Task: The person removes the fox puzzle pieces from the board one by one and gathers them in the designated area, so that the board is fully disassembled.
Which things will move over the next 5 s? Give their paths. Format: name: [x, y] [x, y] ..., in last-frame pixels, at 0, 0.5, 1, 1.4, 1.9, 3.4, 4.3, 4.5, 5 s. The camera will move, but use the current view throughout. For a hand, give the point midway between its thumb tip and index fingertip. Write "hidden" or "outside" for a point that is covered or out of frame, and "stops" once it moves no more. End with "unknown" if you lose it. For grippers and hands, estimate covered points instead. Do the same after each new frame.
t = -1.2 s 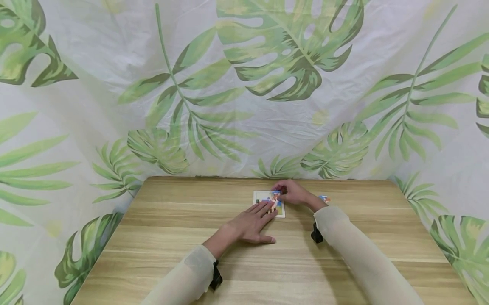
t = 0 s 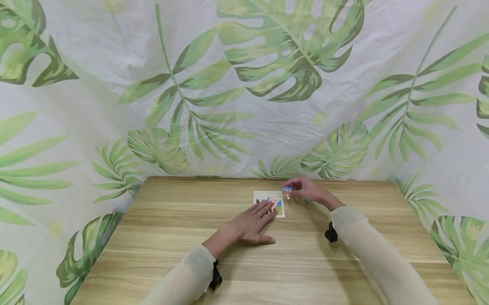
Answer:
blue and orange fox face puzzle piece: [287, 192] [300, 191] [313, 192] [322, 192] [333, 195] [338, 199] hidden hidden hidden
right hand: [276, 190] [288, 188] [301, 189] [311, 189] [322, 193] [327, 198] [316, 192] [310, 190] [294, 189]

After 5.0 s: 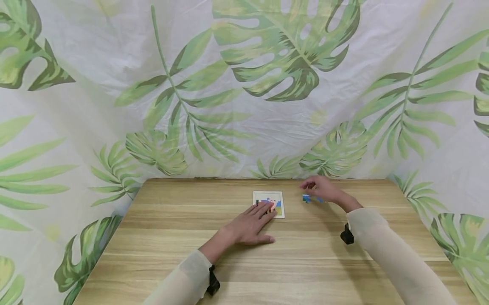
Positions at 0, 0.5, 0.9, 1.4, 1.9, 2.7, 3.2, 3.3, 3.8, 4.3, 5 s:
dark green and red puzzle piece: [260, 202] [260, 202] [260, 202] [260, 202] [260, 204] [260, 204] [261, 204] [261, 204] [261, 204] [263, 203] [270, 201]
right hand: [293, 189] [276, 190] [263, 193] [256, 197] [253, 199] [252, 201] [252, 201] [252, 201] [252, 200] [253, 198] [261, 196]

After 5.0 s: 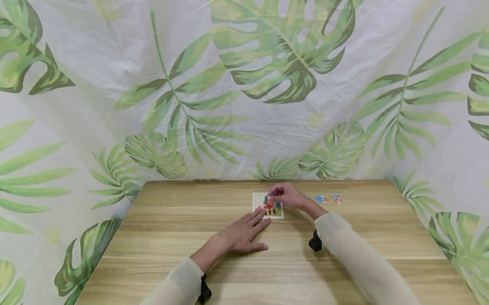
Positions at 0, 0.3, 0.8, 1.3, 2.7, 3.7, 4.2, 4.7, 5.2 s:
dark green and red puzzle piece: [269, 202] [276, 201] [288, 204] [300, 206] [310, 211] stops
right hand: [261, 197] [267, 197] [279, 199] [290, 202] [299, 208] [286, 202] [271, 199] [264, 200] [262, 201]

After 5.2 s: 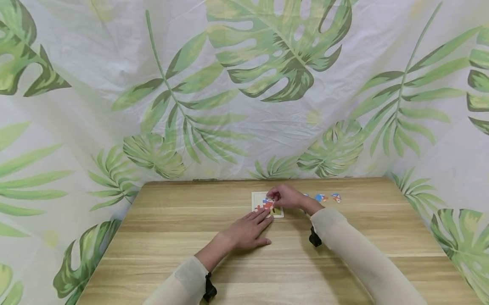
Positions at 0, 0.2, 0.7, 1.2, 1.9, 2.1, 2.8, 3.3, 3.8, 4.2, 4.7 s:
red and blue fox body puzzle piece: [268, 203] [268, 204] [268, 204] [268, 202] [268, 202] [268, 201] [274, 200] [282, 203] [294, 203] [304, 205] [314, 208]
right hand: [261, 200] [261, 201] [261, 202] [261, 201] [259, 196] [260, 195] [266, 194] [274, 195] [286, 198] [295, 200] [307, 202]

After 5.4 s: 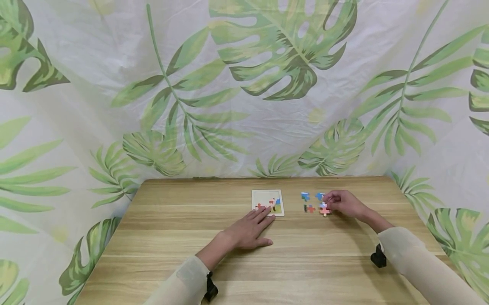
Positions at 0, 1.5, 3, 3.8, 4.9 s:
right hand: [314, 203] [312, 202] [272, 197] [266, 198] [266, 199]

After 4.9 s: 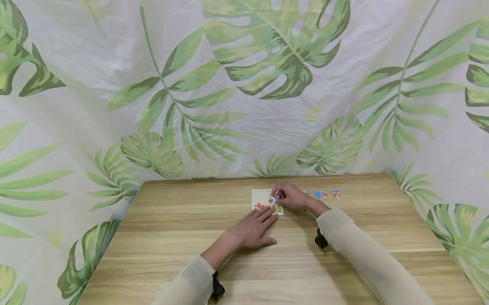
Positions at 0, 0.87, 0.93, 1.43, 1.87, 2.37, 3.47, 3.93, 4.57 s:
white, red and blue puzzle piece: [275, 200] [277, 197] [278, 197] [286, 197] [293, 197] [302, 199] [326, 202] [335, 205] [342, 206]
right hand: [265, 198] [268, 194] [269, 194] [277, 194] [283, 195] [293, 197] [317, 199] [325, 202] [331, 205]

